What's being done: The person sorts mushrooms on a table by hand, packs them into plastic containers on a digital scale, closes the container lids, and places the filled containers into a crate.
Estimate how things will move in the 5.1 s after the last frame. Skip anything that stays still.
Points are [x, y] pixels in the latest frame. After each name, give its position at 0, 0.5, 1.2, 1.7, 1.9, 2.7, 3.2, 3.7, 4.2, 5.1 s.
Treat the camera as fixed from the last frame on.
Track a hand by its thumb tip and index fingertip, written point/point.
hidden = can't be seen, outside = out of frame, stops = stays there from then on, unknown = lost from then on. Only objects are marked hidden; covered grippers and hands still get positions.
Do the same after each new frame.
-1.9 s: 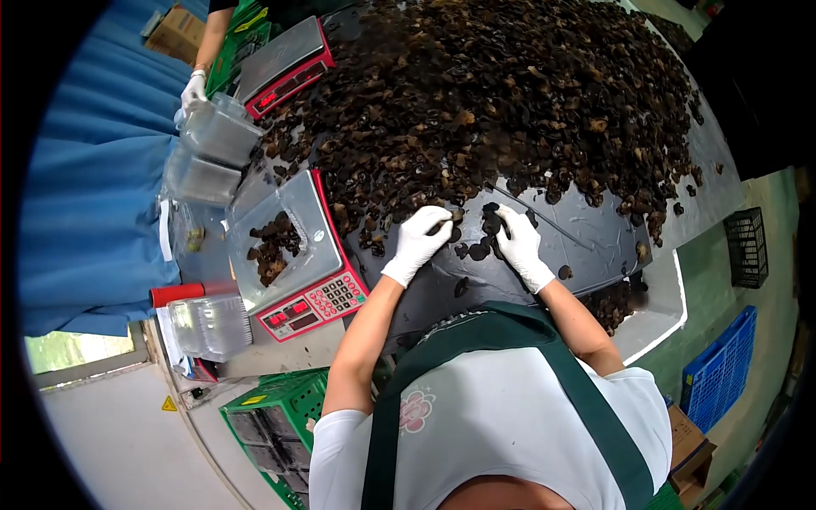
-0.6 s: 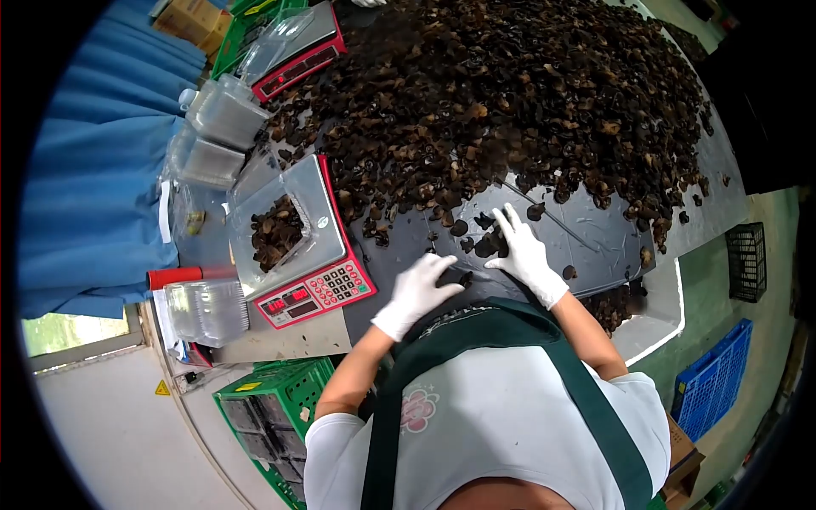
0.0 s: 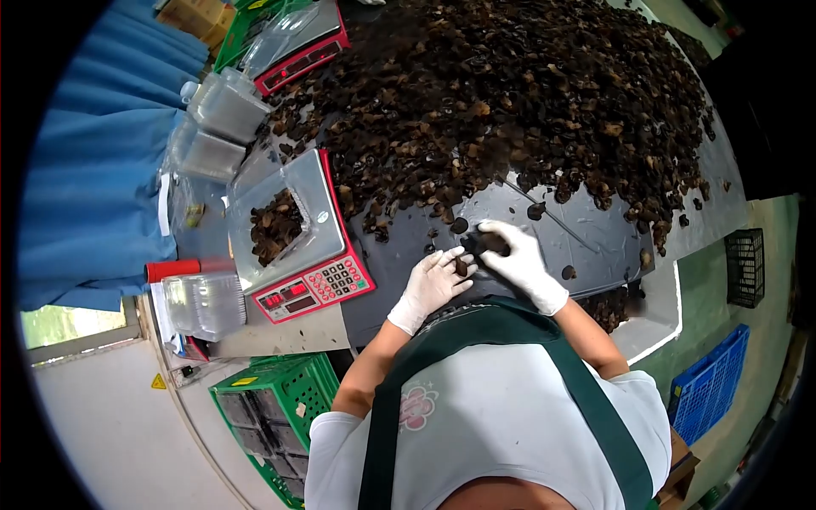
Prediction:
handful of dark mushrooms: [473, 250] [431, 274] [434, 272] [436, 272] [436, 270] [272, 221] hidden hidden hidden hidden
dark mushroom piece: hidden hidden hidden hidden hidden hidden [430, 178] [261, 192] [247, 214] [247, 214]
left hand: [438, 251]/[460, 251] [422, 256]/[434, 256] [426, 254]/[437, 253] [425, 253]/[438, 252] [425, 251]/[439, 249] [357, 178]/[337, 158] [434, 195]/[435, 189] [270, 205]/[260, 197] [214, 226]/[210, 224] [256, 254]/[239, 238]
right hand: [485, 253]/[483, 226] [470, 248]/[476, 239] [495, 246]/[496, 237] [587, 273]/[587, 266] [622, 275]/[628, 268] [484, 237]/[489, 231] [484, 230]/[489, 228] [484, 232]/[489, 230] [482, 231]/[489, 227] [333, 190]/[334, 178]

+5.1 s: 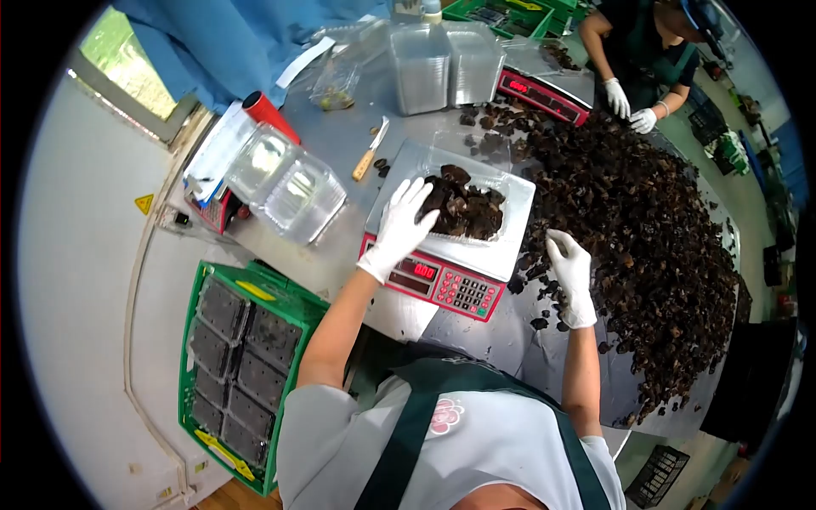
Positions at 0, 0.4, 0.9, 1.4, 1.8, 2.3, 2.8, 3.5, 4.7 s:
left hand: [434, 215]/[429, 186] [428, 228]/[441, 205] [400, 166]/[397, 149] [439, 150]/[430, 130] [434, 144]/[430, 119] [416, 177]/[436, 148] [424, 231]/[433, 191] [422, 240]/[425, 203] [351, 186]/[357, 180]
right hand: [550, 241]/[552, 231] [465, 187]/[466, 174] [692, 245]/[717, 222] [710, 369]/[743, 348] [710, 389]/[741, 366] [705, 408]/[736, 380] [723, 362]/[747, 328] [502, 242]/[510, 236] [543, 239]/[541, 237]

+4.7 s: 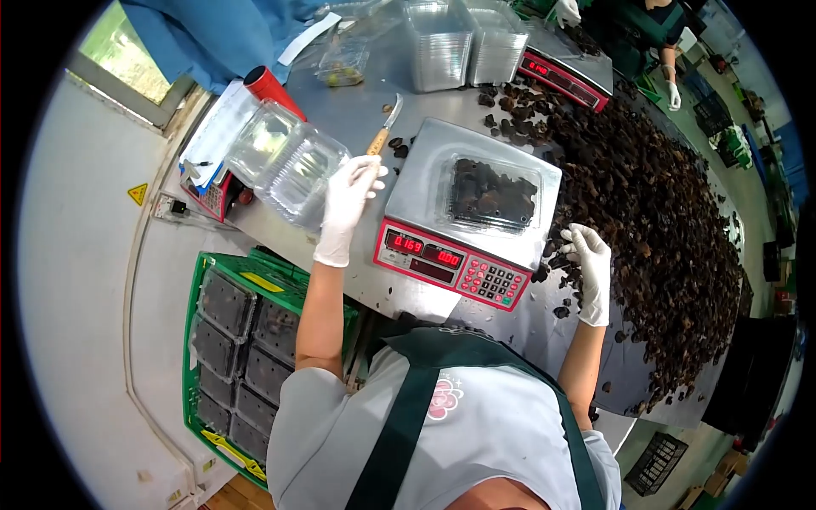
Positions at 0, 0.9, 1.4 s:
clear plastic clamshell container: [492, 194] [490, 212] [444, 284]
left hand: [374, 166]/[379, 160] [448, 221]/[438, 186] [386, 280]/[375, 274]
right hand: [574, 228]/[570, 226] [524, 252]/[539, 242] [510, 267]/[515, 271]

